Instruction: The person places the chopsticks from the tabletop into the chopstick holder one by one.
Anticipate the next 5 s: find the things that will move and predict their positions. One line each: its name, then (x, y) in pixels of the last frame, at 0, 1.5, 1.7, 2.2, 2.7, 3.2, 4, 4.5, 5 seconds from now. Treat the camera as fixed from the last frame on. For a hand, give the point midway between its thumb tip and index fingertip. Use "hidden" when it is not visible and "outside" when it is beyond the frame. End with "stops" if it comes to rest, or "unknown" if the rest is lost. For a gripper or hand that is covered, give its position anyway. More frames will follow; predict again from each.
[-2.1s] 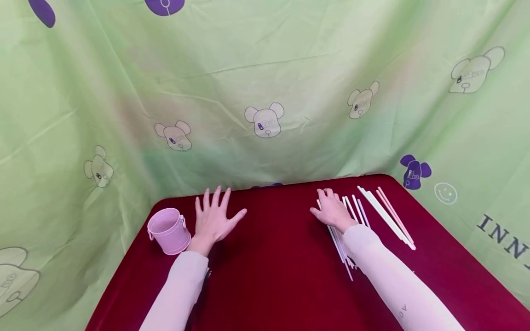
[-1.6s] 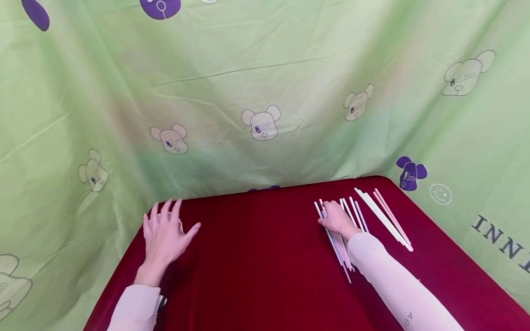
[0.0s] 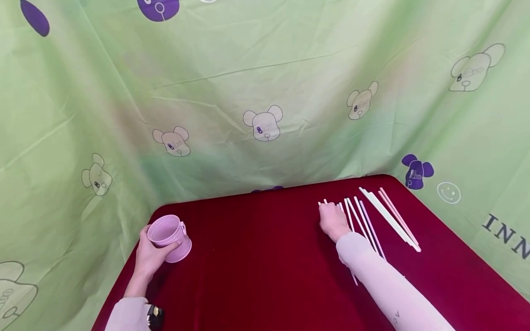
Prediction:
pink bucket-shaped chopstick holder: (170, 238) (170, 238) (171, 238) (195, 231) (227, 229) (251, 230) (276, 236) stops
pale green chopstick: (331, 235) (326, 233) (326, 232) (325, 222) (318, 206) (305, 185) (282, 186) (279, 200) (281, 209)
left hand: (167, 236) (168, 237) (169, 236) (194, 228) (229, 225) (256, 226) (282, 233) stops
right hand: (331, 220) (329, 222) (331, 221) (329, 208) (322, 192) (310, 171) (287, 173) (283, 192) (285, 203)

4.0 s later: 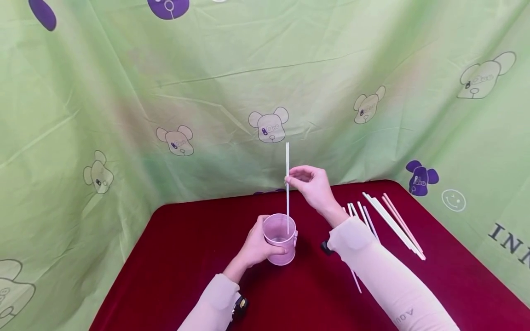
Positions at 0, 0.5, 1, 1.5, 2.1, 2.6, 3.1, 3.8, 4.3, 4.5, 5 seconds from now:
pale green chopstick: (287, 188) (284, 203) (285, 212) (284, 215) stops
lavender chopstick: (374, 232) (374, 232) (374, 232) (374, 232) (374, 232) (374, 232) (374, 232) (374, 232) (374, 232) (374, 232) (382, 243)
right hand: (293, 176) (288, 195) (290, 206) (287, 208) (298, 197) (325, 198) (342, 203) (370, 211) (377, 217) stops

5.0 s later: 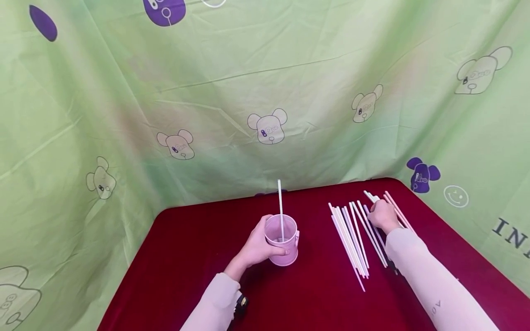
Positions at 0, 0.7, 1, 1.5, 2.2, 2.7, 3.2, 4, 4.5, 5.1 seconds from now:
lavender chopstick: (380, 238) (381, 238) (381, 234) (364, 215) (331, 192) (304, 183) (292, 193) (289, 213) (283, 215) (278, 215)
right hand: (382, 218) (381, 216) (381, 211) (368, 190) (336, 164) (310, 155) (297, 169) (295, 195) (288, 199) (281, 201)

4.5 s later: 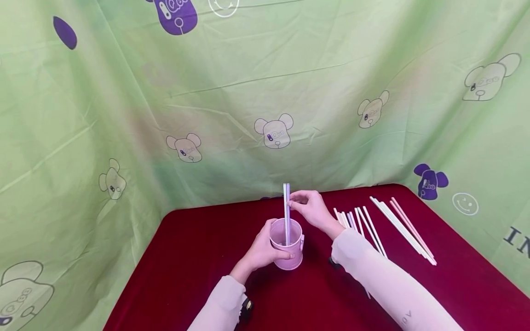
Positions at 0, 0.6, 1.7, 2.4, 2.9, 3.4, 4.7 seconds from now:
pale yellow chopstick: (377, 237) (377, 237) (377, 237) (377, 237) (377, 237) (376, 238) (361, 220)
right hand: (294, 203) (287, 204) (339, 199) (370, 211) (376, 216) (380, 220) (367, 198)

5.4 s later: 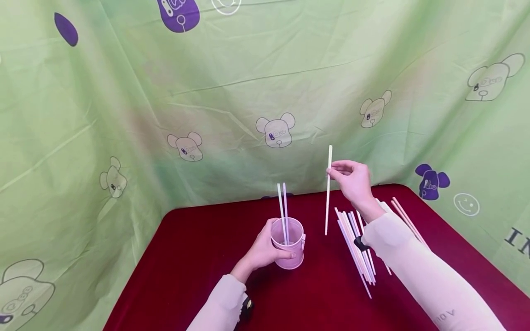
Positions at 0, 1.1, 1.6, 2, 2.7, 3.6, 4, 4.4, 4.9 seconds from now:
pale yellow chopstick: (328, 190) (301, 204) (296, 217) (293, 218) (289, 217) stops
pale green chopstick: (373, 232) (373, 232) (373, 232) (373, 232) (373, 232) (373, 232) (373, 232) (362, 241) (365, 245)
right hand: (335, 168) (307, 186) (301, 203) (299, 205) (297, 204) (351, 198) (374, 217) (375, 222) (378, 223)

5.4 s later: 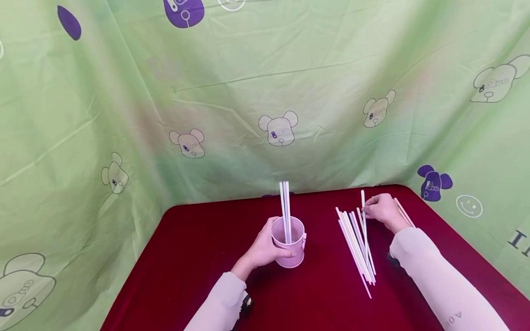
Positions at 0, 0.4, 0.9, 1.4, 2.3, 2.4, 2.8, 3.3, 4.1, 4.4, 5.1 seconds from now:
pale green chopstick: (365, 229) (345, 211) (332, 204) (325, 192) (312, 189) (310, 189) (309, 189) (298, 211) (291, 217) stops
right hand: (370, 209) (352, 191) (340, 182) (334, 171) (321, 169) (321, 168) (319, 169) (303, 197) (297, 204) (297, 205) (339, 196)

